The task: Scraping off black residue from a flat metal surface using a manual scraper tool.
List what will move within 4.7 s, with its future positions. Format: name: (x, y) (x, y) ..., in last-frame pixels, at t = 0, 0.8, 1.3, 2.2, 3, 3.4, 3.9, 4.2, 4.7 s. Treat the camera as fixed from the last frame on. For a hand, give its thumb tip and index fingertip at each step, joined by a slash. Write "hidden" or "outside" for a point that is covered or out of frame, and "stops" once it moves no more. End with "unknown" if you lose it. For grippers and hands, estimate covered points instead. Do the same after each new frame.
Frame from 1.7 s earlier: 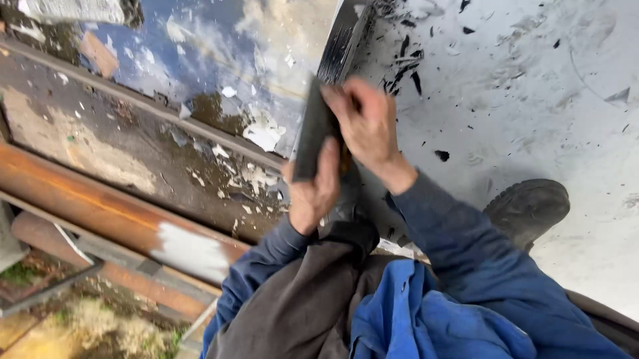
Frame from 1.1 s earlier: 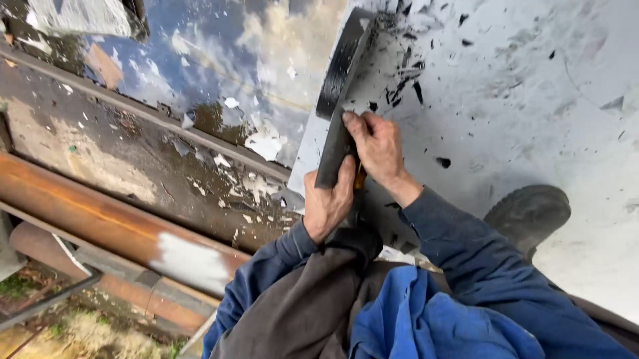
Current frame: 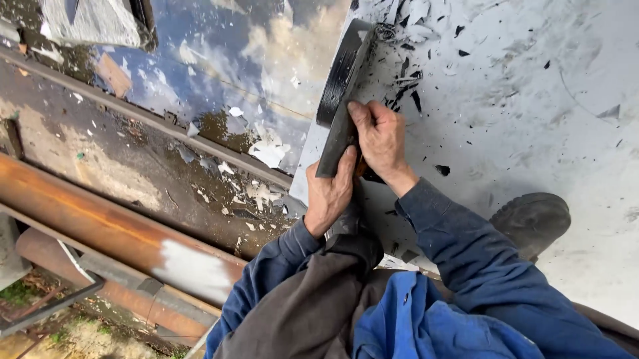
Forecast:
wide metal scraper with yellow handle: (345, 148) (333, 148) (341, 152) (336, 172) (439, 46) (382, 68) (411, 46) (456, 51) (411, 74)
left hand: (350, 150)/(355, 147) (337, 154)/(337, 142) (346, 159)/(349, 166) (300, 168)/(314, 167) (344, 181)/(343, 176) (358, 179)/(351, 164) (353, 177)/(349, 166) stops
right hand: (353, 99)/(362, 113) (338, 103)/(342, 114) (347, 113)/(353, 130) (367, 143)/(366, 111) (487, 17)/(463, 44) (415, 34)/(398, 64) (470, 14)/(445, 48) (497, 18)/(463, 31) (397, 58)/(411, 44)

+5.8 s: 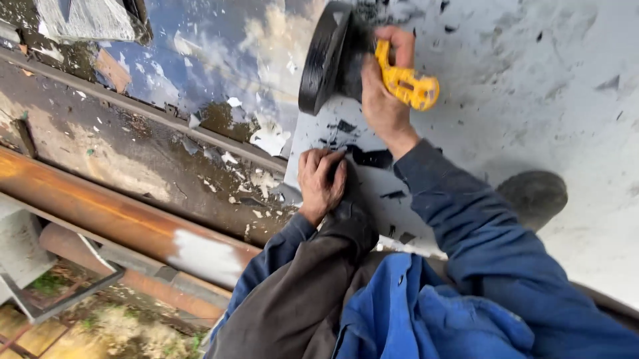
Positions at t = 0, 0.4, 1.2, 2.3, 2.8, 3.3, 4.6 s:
wide metal scraper with yellow handle: (385, 72) (388, 66) (385, 83) (396, 82) (382, 71) (402, 77) (400, 69)
left hand: (342, 168)/(338, 158) (341, 163)/(338, 153) (341, 157)/(339, 147) (335, 166)/(335, 157) (336, 177)/(336, 168) (339, 166)/(337, 158) (336, 155)/(335, 145)
right hand: (369, 69)/(377, 48) (373, 66)/(383, 47) (371, 62)/(379, 38) (381, 66)/(396, 46) (368, 75)/(375, 53) (379, 54)/(387, 29) (385, 51)/(399, 24)

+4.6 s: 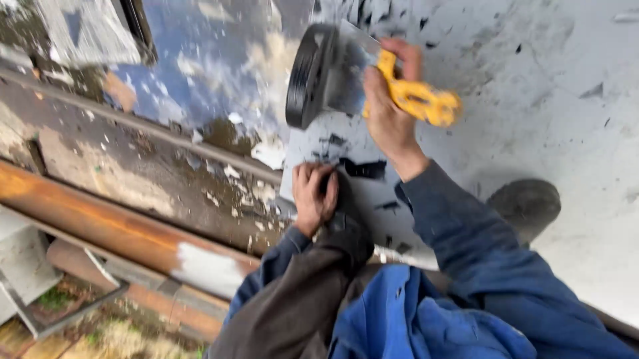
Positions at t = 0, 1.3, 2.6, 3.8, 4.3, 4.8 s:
wide metal scraper with yellow handle: (386, 84) (379, 55) (384, 78) (384, 82) (391, 98) (374, 80)
left hand: (332, 167)/(329, 158) (335, 169)/(333, 161) (333, 178)/(331, 170) stops
right hand: (371, 67)/(382, 42) (363, 61)/(367, 35) (367, 60)/(373, 41) (369, 78)/(372, 57) (376, 83)/(379, 63) (362, 82)/(367, 61)

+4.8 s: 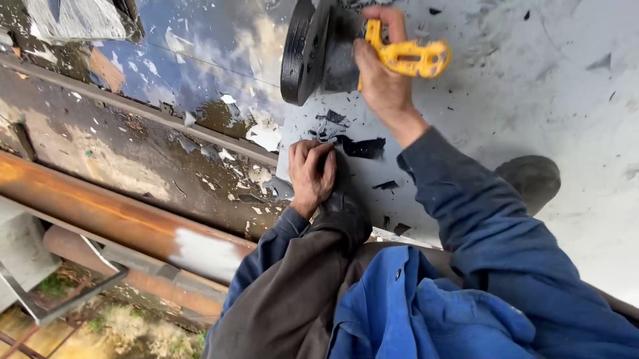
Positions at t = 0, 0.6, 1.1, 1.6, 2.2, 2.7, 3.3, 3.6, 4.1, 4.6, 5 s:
wide metal scraper with yellow handle: (375, 54) (370, 59) (390, 62) (379, 60) (376, 49) (354, 61) (365, 64) (375, 61) (385, 74) (410, 84) (402, 85)
right hand: (362, 57)/(367, 33) (357, 59)/(361, 35) (380, 49)/(384, 22) (363, 60)/(357, 34) (356, 48)/(348, 23) (338, 54)/(334, 42) (355, 64)/(342, 41) (363, 54)/(357, 31) (366, 76)/(356, 48) (376, 89)/(373, 67) (383, 74)/(390, 49)

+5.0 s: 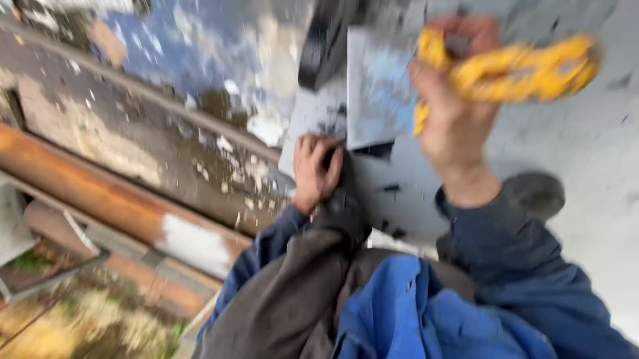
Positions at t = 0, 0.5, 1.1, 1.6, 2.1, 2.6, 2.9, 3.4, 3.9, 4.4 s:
wide metal scraper with yellow handle: (437, 80) (366, 117) (352, 147) (345, 144) (340, 136) (343, 140) (342, 142) (341, 142) (341, 144) (326, 109)
left hand: (339, 156)/(335, 146) (340, 156)/(331, 135) (303, 134)/(310, 127) (318, 131)/(316, 129) (320, 115)/(312, 123) (321, 123)/(314, 131) (317, 114)/(314, 123) (320, 117)/(312, 129) (323, 138)/(320, 142) (302, 103)/(306, 104)
right hand: (419, 66)/(431, 40) (349, 117)/(348, 105) (345, 144)/(342, 138) (338, 114)/(345, 110) (337, 101)/(332, 116) (343, 110)/(343, 122) (339, 103)/(334, 119) (341, 103)/(339, 120) (346, 102)/(357, 127) (332, 64)/(346, 94)

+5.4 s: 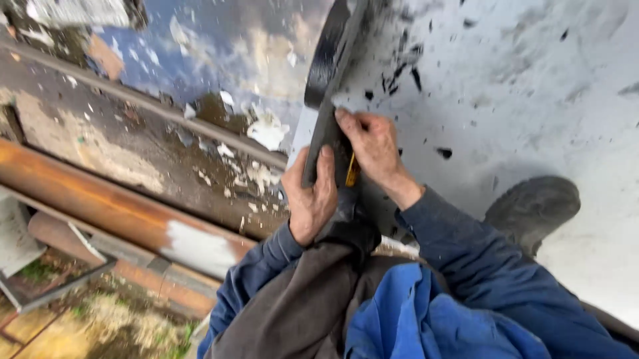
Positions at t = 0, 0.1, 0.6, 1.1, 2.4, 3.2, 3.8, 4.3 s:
wide metal scraper with yellow handle: (340, 158) (342, 141) (340, 149) (335, 135) (346, 144) (348, 146) (344, 153) (344, 155)
left hand: (326, 146)/(327, 149) (328, 138)/(329, 143) (329, 140)/(329, 142) (316, 131)/(316, 138) (340, 159)/(335, 161) (335, 141)/(329, 139) (333, 159)/(328, 157) (331, 145)/(325, 142)
right hand: (343, 111)/(339, 125) (343, 103)/(343, 123) (341, 106)/(345, 122) (330, 90)/(336, 108) (344, 103)/(343, 111) (344, 106)/(341, 107) (342, 116)/(339, 115) (344, 104)/(350, 121)

